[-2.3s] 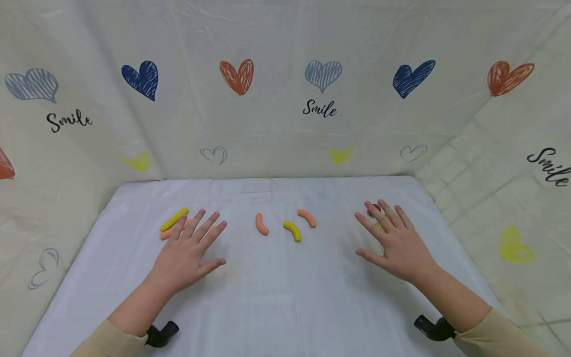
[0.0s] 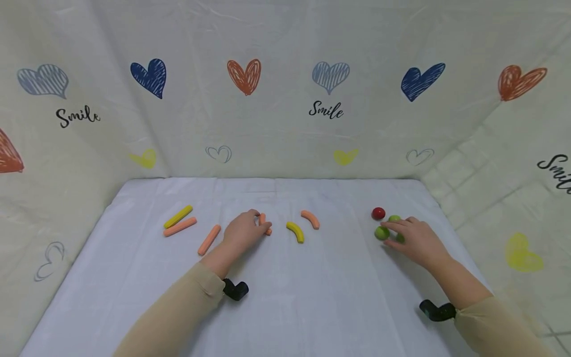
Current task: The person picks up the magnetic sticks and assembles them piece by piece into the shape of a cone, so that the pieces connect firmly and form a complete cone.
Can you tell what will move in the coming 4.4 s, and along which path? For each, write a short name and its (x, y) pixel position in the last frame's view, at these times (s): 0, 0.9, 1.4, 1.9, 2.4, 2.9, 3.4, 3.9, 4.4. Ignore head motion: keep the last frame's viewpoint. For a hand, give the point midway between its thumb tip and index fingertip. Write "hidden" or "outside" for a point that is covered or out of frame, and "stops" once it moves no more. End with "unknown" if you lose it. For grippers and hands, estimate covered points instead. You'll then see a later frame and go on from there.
pink curved magnetic stick: (264, 224) (265, 222) (265, 223) (265, 227) (262, 234) (261, 242) (264, 249) (268, 255) (268, 256)
green magnetic ball: (381, 233) (380, 233) (380, 234) (379, 236) (364, 239) (338, 242) (306, 248) (290, 251) (286, 252)
left hand: (272, 221) (272, 224) (273, 224) (274, 227) (273, 233) (273, 241) (278, 247) (283, 253) (283, 253)
right hand: (392, 237) (391, 236) (389, 238) (387, 240) (373, 242) (344, 245) (312, 252) (296, 253) (292, 256)

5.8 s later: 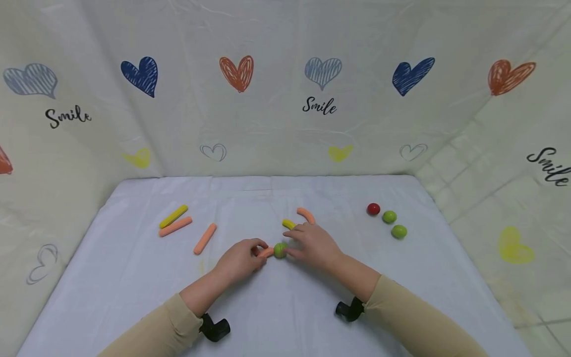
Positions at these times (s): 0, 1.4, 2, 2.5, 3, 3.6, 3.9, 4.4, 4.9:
yellow curved magnetic stick: (289, 224) (291, 226) (290, 225) (290, 226) (296, 236) (303, 247) stops
right hand: (292, 244) (296, 226) (295, 226) (296, 227) (302, 238) (307, 250) (303, 251) stops

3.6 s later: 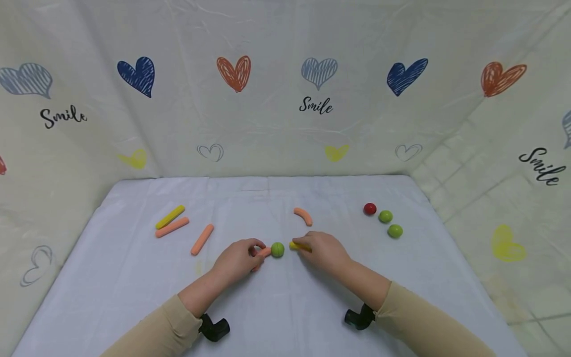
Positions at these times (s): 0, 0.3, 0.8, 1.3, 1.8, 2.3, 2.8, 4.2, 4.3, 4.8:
pink curved magnetic stick: (261, 254) (261, 254) (261, 254) (262, 254) (261, 255) (262, 256) (262, 258) (267, 275) (269, 277) (273, 279)
yellow curved magnetic stick: (299, 246) (297, 247) (294, 248) (295, 248) (297, 248) (297, 249) (296, 248) (280, 238) (278, 238) (275, 240)
left hand: (272, 255) (272, 255) (272, 255) (272, 255) (273, 253) (277, 252) (276, 252) (274, 265) (275, 267) (277, 269)
right hand: (303, 249) (300, 250) (297, 250) (298, 250) (302, 251) (305, 254) (305, 253) (291, 239) (289, 238) (285, 239)

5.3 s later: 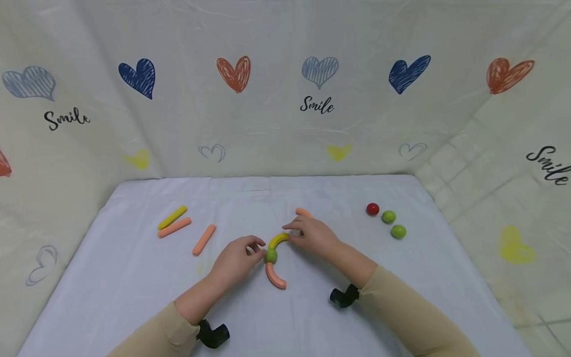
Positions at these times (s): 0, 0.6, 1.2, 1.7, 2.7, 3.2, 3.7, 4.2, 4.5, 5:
green magnetic ball: (388, 217) (388, 217) (388, 217) (388, 217) (388, 217) (383, 213) (348, 220) (314, 230) (305, 233) (298, 236)
left hand: (273, 251) (281, 238) (284, 238) stops
right hand: (294, 235) (331, 221) (386, 210) (395, 213) (393, 217) (387, 213) (353, 220) (320, 233) (309, 237) (302, 239)

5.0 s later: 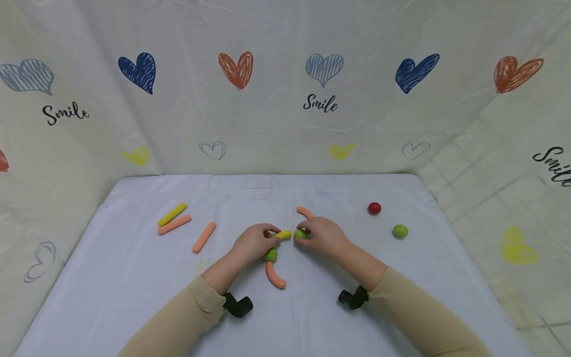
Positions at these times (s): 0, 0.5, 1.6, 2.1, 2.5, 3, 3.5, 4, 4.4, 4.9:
green magnetic ball: (300, 235) (298, 235) (297, 237) (294, 236) (289, 234) stops
right hand: (304, 238) (301, 239) (304, 240) (300, 238) (295, 236) (293, 235) (301, 225) (320, 215) (319, 214) (312, 213)

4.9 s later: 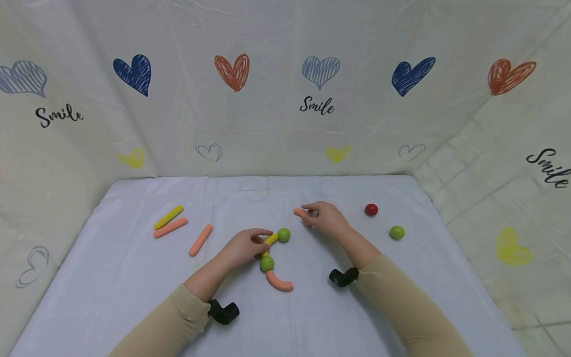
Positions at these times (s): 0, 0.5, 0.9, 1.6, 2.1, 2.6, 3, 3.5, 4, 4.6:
pink curved magnetic stick: (278, 284) (278, 284) (278, 284) (278, 284) (278, 284) (278, 284) (278, 284) (278, 284) (282, 284) (291, 284)
pink curved magnetic stick: (304, 215) (304, 214) (303, 215) (303, 228) (301, 234) (300, 235) (301, 235) (303, 236) (301, 234) (291, 231)
right hand: (309, 215) (308, 215) (309, 216) (308, 228) (304, 234) (303, 236) (307, 237) (311, 240) (310, 238) (300, 233)

